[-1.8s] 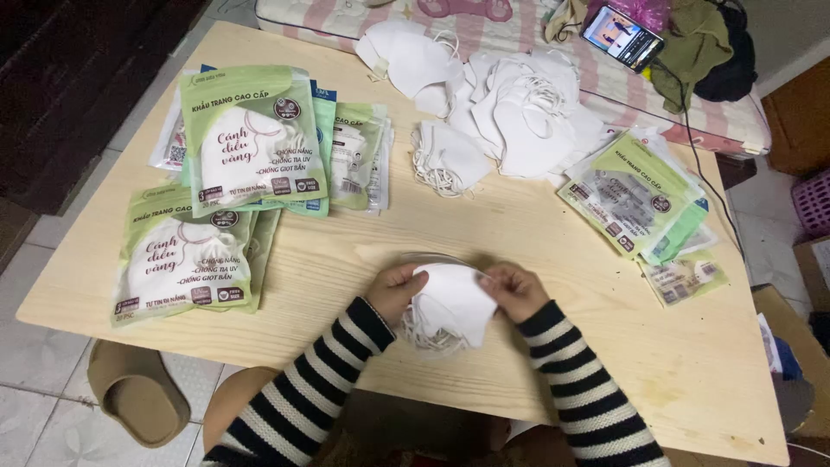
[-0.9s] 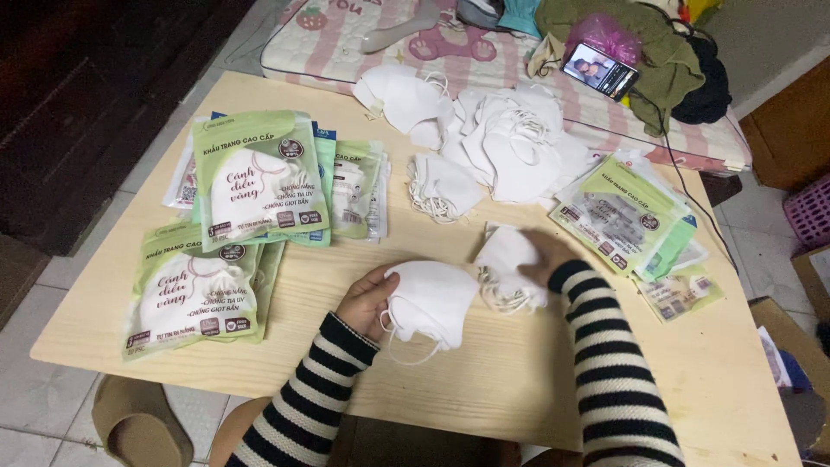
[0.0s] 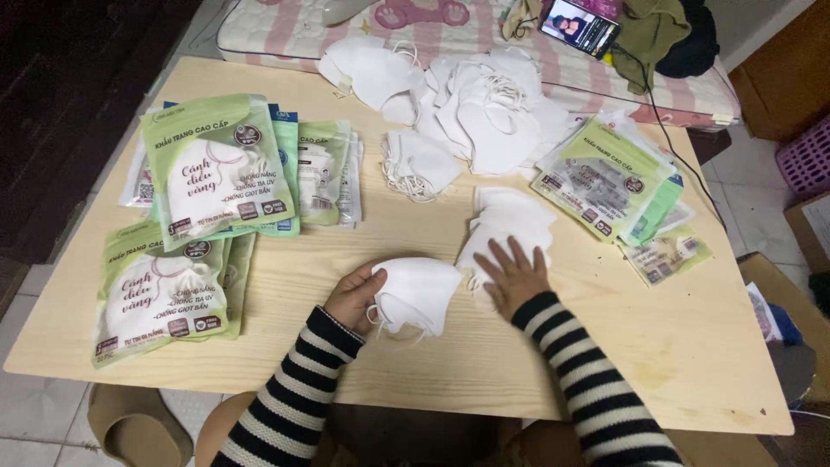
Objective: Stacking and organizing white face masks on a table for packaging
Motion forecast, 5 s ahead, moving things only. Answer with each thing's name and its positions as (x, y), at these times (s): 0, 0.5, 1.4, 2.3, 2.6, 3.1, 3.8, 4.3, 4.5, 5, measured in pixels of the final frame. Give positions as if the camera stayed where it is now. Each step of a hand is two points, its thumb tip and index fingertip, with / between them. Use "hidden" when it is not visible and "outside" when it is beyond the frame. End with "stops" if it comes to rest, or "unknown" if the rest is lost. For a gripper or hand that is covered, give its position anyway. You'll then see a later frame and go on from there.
stack of white face masks: (415, 296) (434, 314) (439, 321) (444, 321) (444, 321) (440, 319) (441, 320) (441, 320) (441, 319) (433, 321)
white face mask: hidden (503, 258) (448, 319) hidden hidden hidden hidden hidden hidden hidden
white face mask: hidden hidden hidden (513, 261) (512, 260) (494, 268) (446, 316) hidden hidden hidden
white face mask: hidden hidden hidden hidden hidden hidden hidden (509, 260) (509, 261) (456, 310)
left hand: (385, 271)/(394, 263) (412, 283)/(421, 276) (418, 293)/(427, 288) (422, 292)/(429, 290) (422, 292)/(430, 292) (418, 290)/(426, 287) (423, 292)/(430, 287) (418, 291)/(425, 285) stops
right hand: (485, 286)/(474, 256) (506, 261)/(523, 226) (459, 303)/(462, 298) (516, 266)/(540, 230) (518, 266)/(542, 233) (514, 259)/(521, 251) (471, 279)/(474, 275) (517, 266)/(538, 238) (529, 255)/(535, 253) (474, 287)/(475, 282)

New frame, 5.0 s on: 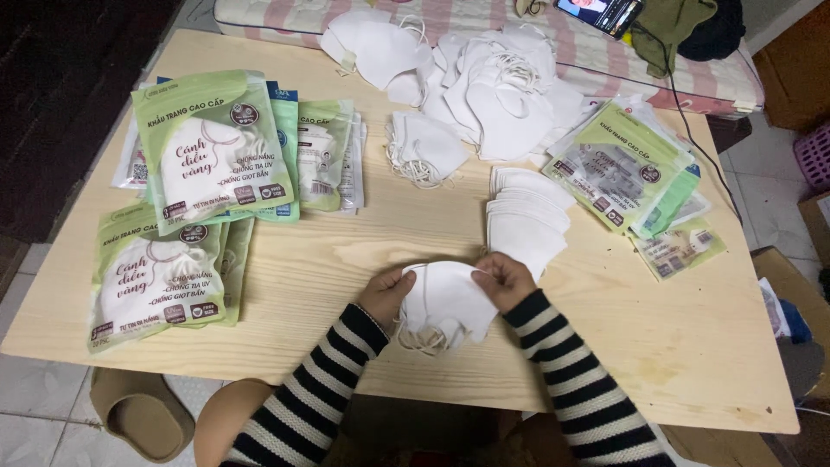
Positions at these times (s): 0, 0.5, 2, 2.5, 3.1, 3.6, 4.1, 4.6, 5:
white face mask: hidden (523, 246) (462, 292) (444, 298) hidden hidden hidden hidden hidden
white face mask: hidden hidden hidden hidden (512, 239) (477, 276) (448, 298) hidden hidden
white face mask: hidden hidden hidden hidden hidden hidden (526, 231) (516, 233) (504, 253)
right hand: (475, 275)/(477, 270) (457, 282)/(461, 279) (484, 272)/(486, 266) (462, 273)/(467, 270) (523, 247)/(541, 230) (499, 259)/(503, 253) (484, 258)/(484, 249) (523, 241)/(545, 209) (526, 245)/(537, 239)

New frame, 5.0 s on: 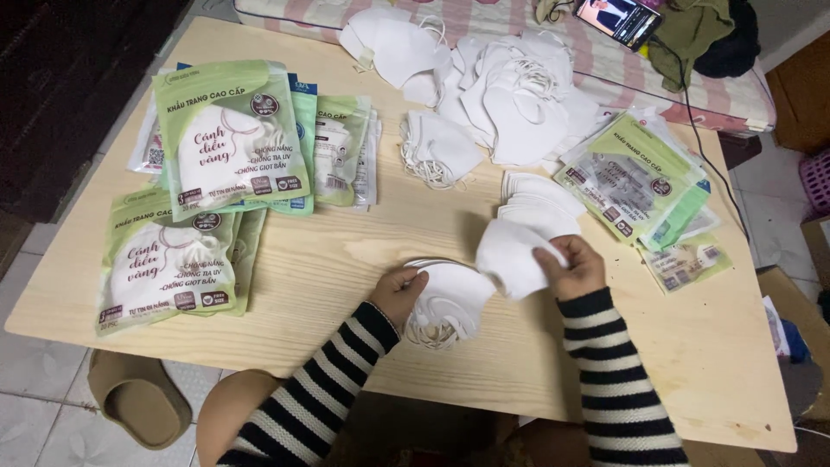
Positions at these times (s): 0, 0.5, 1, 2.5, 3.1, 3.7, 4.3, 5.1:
white face mask: (515, 257) (462, 293) (454, 298) hidden hidden hidden hidden hidden
white face mask: hidden hidden (535, 235) (494, 294) (455, 301) hidden hidden hidden
white face mask: hidden hidden hidden hidden hidden (481, 292) (458, 300) hidden
left hand: (426, 272)/(429, 273) (429, 270)/(436, 274) (418, 269)/(427, 281) (428, 277)/(432, 280) (431, 273)/(439, 285) (425, 273)/(432, 278) (433, 277)/(429, 292) (429, 274)/(435, 266)
right hand: (537, 250)/(548, 244) (480, 282)/(487, 280) (472, 286)/(480, 283) (502, 278)/(496, 264) (462, 290)/(468, 286) (506, 264)/(510, 258) (483, 269)/(487, 263) (528, 242)/(556, 203)

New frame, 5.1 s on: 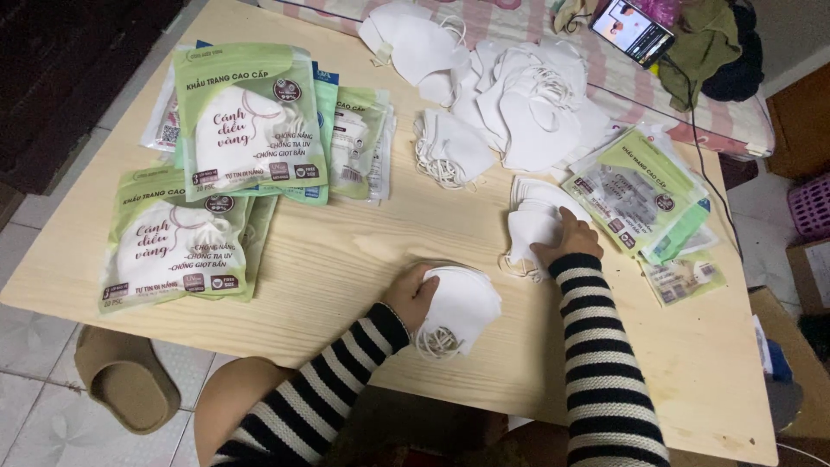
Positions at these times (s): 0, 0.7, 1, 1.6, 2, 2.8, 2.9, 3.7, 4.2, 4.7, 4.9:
stack of white face masks: (456, 309) (449, 310) (461, 310) (416, 244) (430, 265) (452, 281) (452, 279) (447, 263) (444, 273) (453, 269) (453, 270)
small stack of white face masks: hidden hidden hidden (454, 298) (513, 258) (543, 255) (546, 258) (554, 246) stops
white face mask: (533, 231) (496, 289) (470, 302) hidden hidden hidden hidden hidden hidden hidden hidden
white face mask: hidden hidden hidden hidden hidden (526, 244) (526, 245) (540, 249) (470, 266) (460, 264) (461, 265)
left hand: (437, 272)/(442, 265) (437, 275)/(445, 280) (441, 276)/(450, 277) (383, 224)/(393, 214) (396, 236)/(407, 230) (433, 250)/(440, 246) (429, 248)/(435, 244) (427, 231)/(431, 224) (432, 233)/(440, 225) (440, 233)/(448, 229) (440, 236)/(449, 232)
right hand: (534, 247)/(563, 210) (519, 276)/(521, 268) (493, 285)/(495, 282) (449, 297)/(466, 252) (519, 261)/(535, 239) (542, 248)/(555, 239) (543, 247)/(556, 240) (576, 233)/(584, 228) (496, 242)/(504, 232) (486, 241)/(492, 232) (468, 250)/(480, 233)

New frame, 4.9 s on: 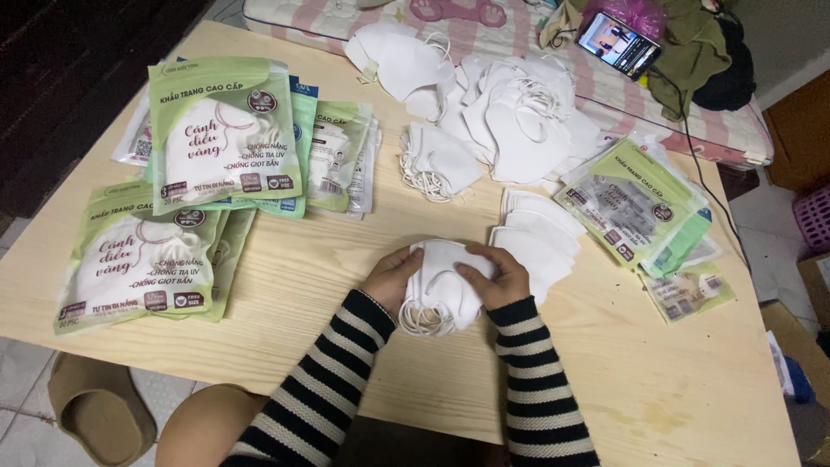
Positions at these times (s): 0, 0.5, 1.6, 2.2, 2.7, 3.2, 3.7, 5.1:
white face mask: hidden hidden (480, 281) (456, 289) hidden hidden hidden hidden
white face mask: hidden hidden hidden hidden (515, 257) (490, 281) (455, 291) hidden
right hand: (458, 264)/(470, 246) (485, 263)/(495, 260) (503, 261)/(506, 256) (484, 255)/(490, 252) (531, 262)/(549, 244) (511, 261)/(518, 251) (476, 265)/(480, 261) (517, 256)/(529, 242)

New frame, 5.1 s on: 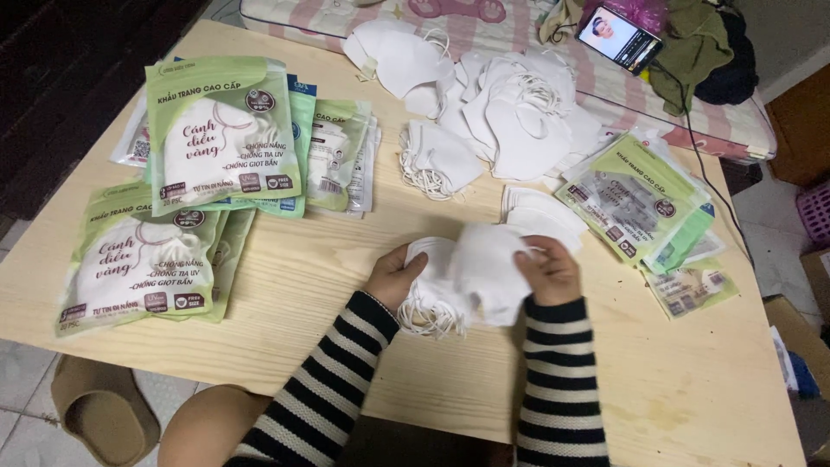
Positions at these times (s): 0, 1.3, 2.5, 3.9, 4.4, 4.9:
stack of white face masks: (431, 285) (441, 290) (449, 290) (436, 291) (444, 290) (443, 291)
white face mask: (492, 269) (455, 280) hidden hidden hidden hidden
white face mask: hidden (533, 243) (519, 254) (494, 276) (455, 276) (455, 279)
left hand: (425, 249)/(429, 242) (431, 254)/(436, 246) (427, 265)/(441, 256) (408, 236)/(439, 249) (429, 255)/(433, 255) (414, 247)/(426, 257)
right hand: (517, 252)/(529, 238) (481, 259)/(486, 255) (538, 257)/(551, 244) (520, 238)/(499, 233) (481, 259)/(489, 254) (481, 260)/(487, 255)

